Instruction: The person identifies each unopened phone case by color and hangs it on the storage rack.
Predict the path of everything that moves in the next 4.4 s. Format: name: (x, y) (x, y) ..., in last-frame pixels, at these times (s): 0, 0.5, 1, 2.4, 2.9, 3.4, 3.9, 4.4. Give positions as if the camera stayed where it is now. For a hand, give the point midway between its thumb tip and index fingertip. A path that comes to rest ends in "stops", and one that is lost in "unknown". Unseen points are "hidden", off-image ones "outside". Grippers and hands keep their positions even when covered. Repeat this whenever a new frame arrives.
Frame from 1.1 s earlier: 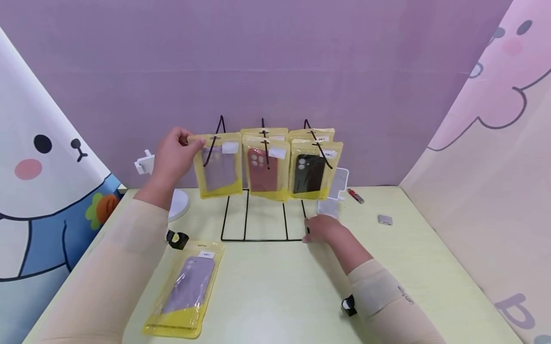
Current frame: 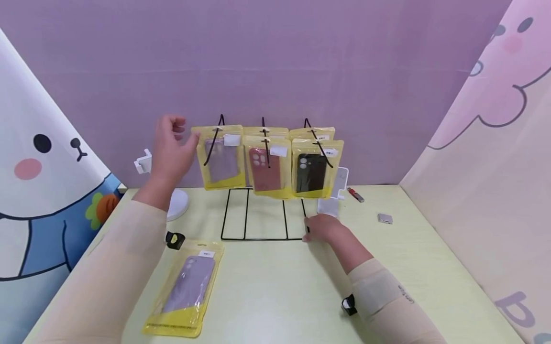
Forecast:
purple phone case in yellow pouch: (187, 288) (187, 288) (187, 288) (201, 286) (211, 231) (207, 204) (211, 192) (217, 180)
left hand: (190, 126) (196, 184) (199, 237) (202, 238) (197, 205) (190, 171) (194, 161) (196, 150)

